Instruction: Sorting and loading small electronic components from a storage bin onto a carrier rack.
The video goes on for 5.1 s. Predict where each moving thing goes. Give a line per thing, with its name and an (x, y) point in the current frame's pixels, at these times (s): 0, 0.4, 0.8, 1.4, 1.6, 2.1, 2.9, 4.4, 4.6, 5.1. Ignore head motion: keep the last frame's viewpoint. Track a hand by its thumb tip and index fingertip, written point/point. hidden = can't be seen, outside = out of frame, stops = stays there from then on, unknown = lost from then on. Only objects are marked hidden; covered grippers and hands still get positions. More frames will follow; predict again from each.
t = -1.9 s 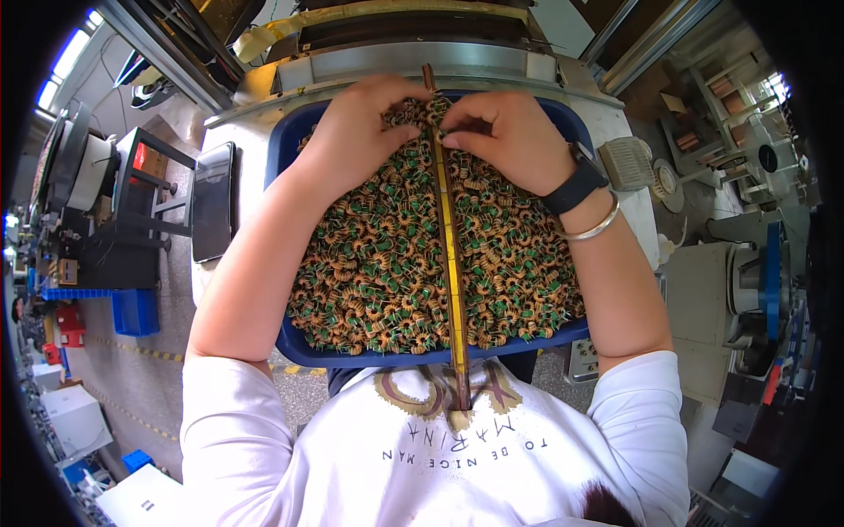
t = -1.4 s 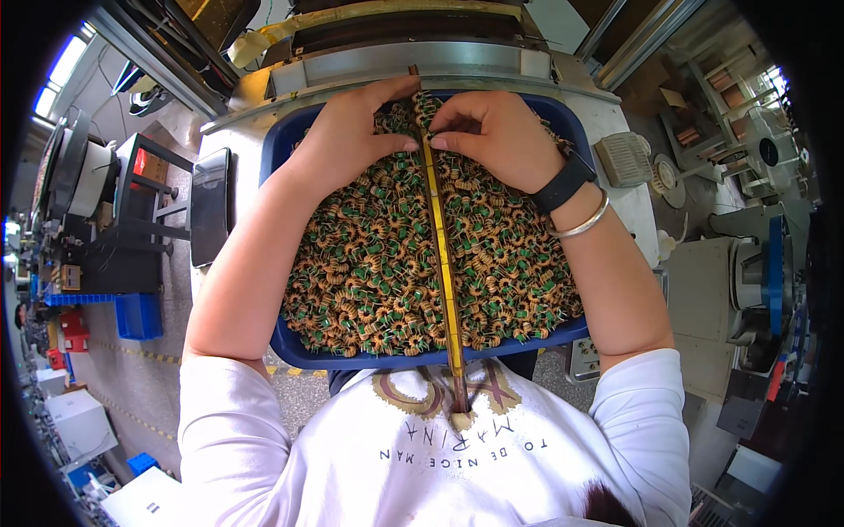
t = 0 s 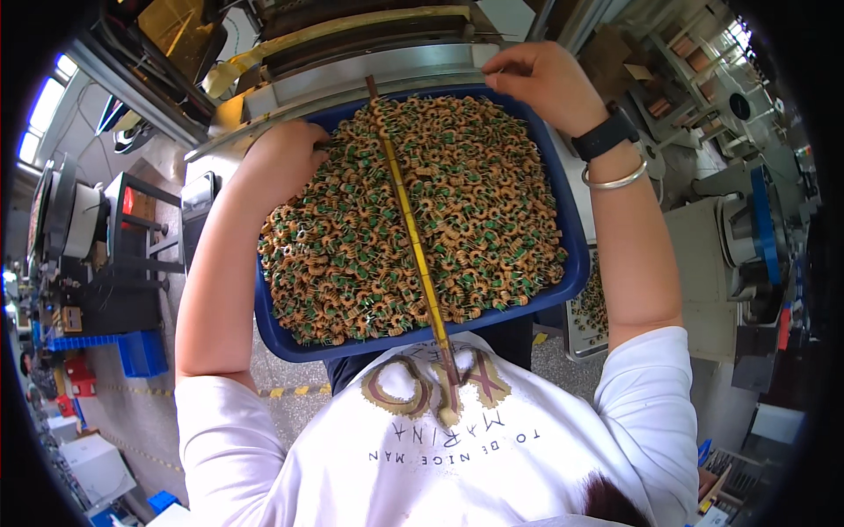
left hand: (322, 153)/(324, 131) (322, 145)/(322, 129) (330, 140)/(328, 128) (347, 125)/(360, 110) (360, 137)/(372, 122) (362, 164)/(386, 152) (382, 165)/(396, 131) (365, 166)/(381, 149) (361, 176)/(384, 160) (368, 163)/(379, 145)
right hand: (488, 82)/(486, 71) (478, 104)/(475, 95) (472, 108)/(472, 99) (410, 148)/(410, 135) (413, 154)/(411, 139) (409, 147)/(406, 134) (412, 159)/(409, 146) (411, 175)/(414, 163) (416, 176)/(416, 162) (420, 163)/(421, 146)

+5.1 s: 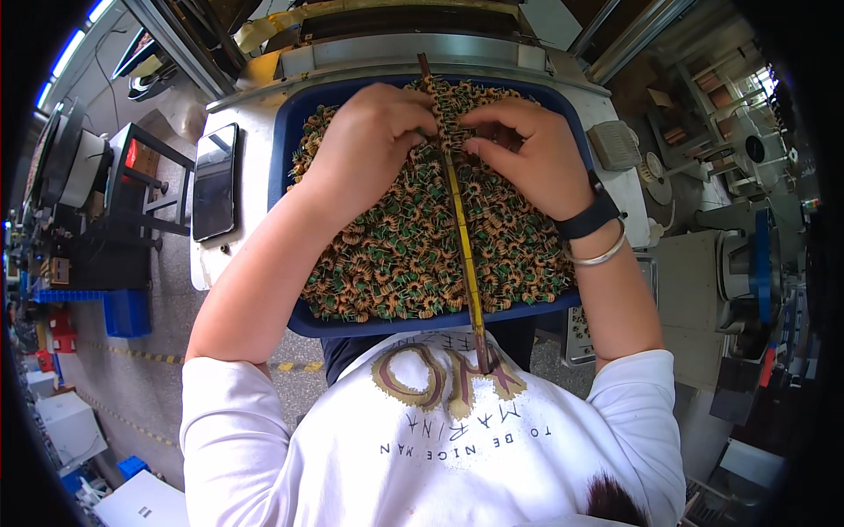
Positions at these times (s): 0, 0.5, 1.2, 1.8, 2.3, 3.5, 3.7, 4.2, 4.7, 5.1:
left hand: (414, 138)/(430, 122) (429, 162)/(451, 130) (407, 124)/(415, 85) (351, 131)/(366, 113) (341, 129)/(357, 122) (401, 174)/(437, 167) (413, 161)/(440, 152) (435, 186)/(458, 142) (409, 152)/(420, 113) (347, 139)/(358, 124)
right hand: (469, 147)/(471, 132) (467, 173)/(470, 158) (490, 147)/(488, 134) (479, 189)/(485, 177) (480, 165)/(473, 149) (462, 183)/(467, 172) (470, 178)/(479, 160) (477, 205)/(483, 193) (482, 173)/(483, 152) (489, 140)/(495, 137)

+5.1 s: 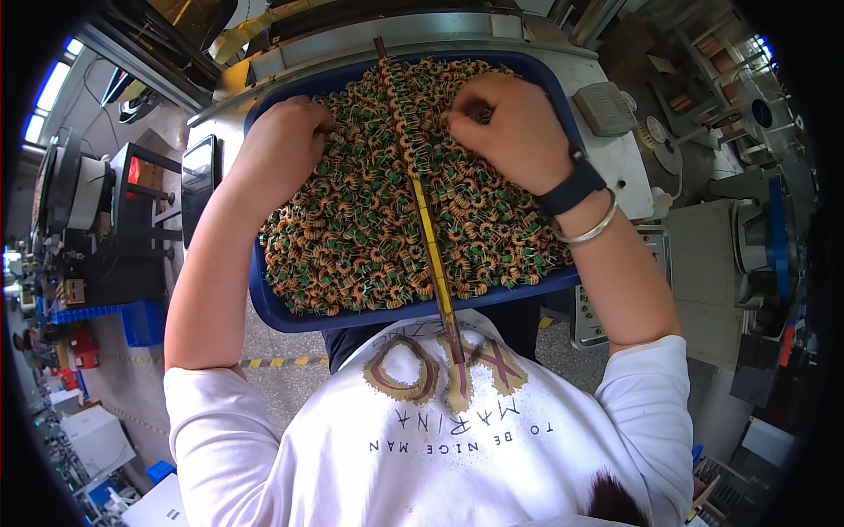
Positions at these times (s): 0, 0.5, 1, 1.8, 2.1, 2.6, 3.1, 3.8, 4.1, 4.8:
small copper-wound green coil: (447, 119) (439, 178) (426, 202) hidden hidden hidden hidden hidden hidden hidden
small copper-wound green coil: hidden hidden hidden hidden hidden (470, 130) (476, 146) (425, 214) hidden hidden
left hand: (313, 136)/(324, 119) (330, 135)/(336, 110) (383, 194)/(399, 178) (405, 219)/(423, 161) (407, 218)/(419, 163) (344, 133)/(353, 113) (311, 134)/(325, 121) (381, 238)/(406, 217) (387, 220)/(401, 202) (408, 225)/(425, 179)
right hand: (454, 116)/(463, 112) (443, 187)/(455, 167) (442, 206)/(437, 189) (446, 224)/(450, 207) (448, 210)/(441, 198) (490, 128)/(479, 113) (489, 158)/(488, 140) (445, 229)/(445, 215) (444, 236)/(455, 212) (457, 251)/(459, 235)

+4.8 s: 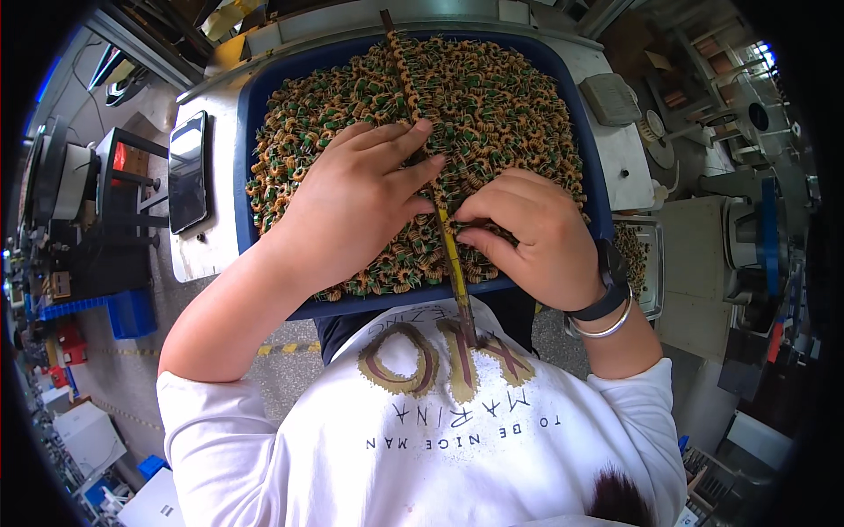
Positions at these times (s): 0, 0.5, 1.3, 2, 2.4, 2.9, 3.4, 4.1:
small copper-wound green coil: hidden hidden (500, 121) (450, 238) hidden hidden hidden hidden
left hand: (418, 207)/(439, 159) (333, 125)/(338, 83) (325, 109)/(340, 87) (401, 249)/(424, 233) (415, 251)/(432, 229) (429, 257)/(454, 206) (406, 187)/(419, 130) (377, 108)/(363, 90)
right hand: (471, 235)/(475, 219) (497, 143)/(496, 126) (511, 130)/(515, 126) (468, 244)/(468, 230) (466, 268)/(477, 237) (473, 270)/(474, 251) (505, 222)/(506, 202) (510, 135)/(505, 117)

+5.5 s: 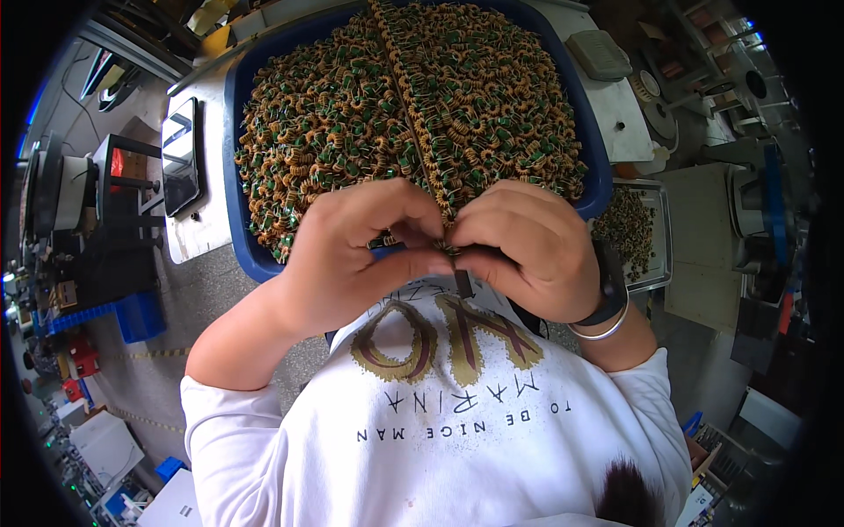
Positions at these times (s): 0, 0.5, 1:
left hand: (441, 263)/(433, 228) (428, 254)/(449, 194) (428, 254)/(447, 192)
right hand: (460, 258)/(462, 232) (475, 257)/(475, 237) (478, 245)/(472, 232)

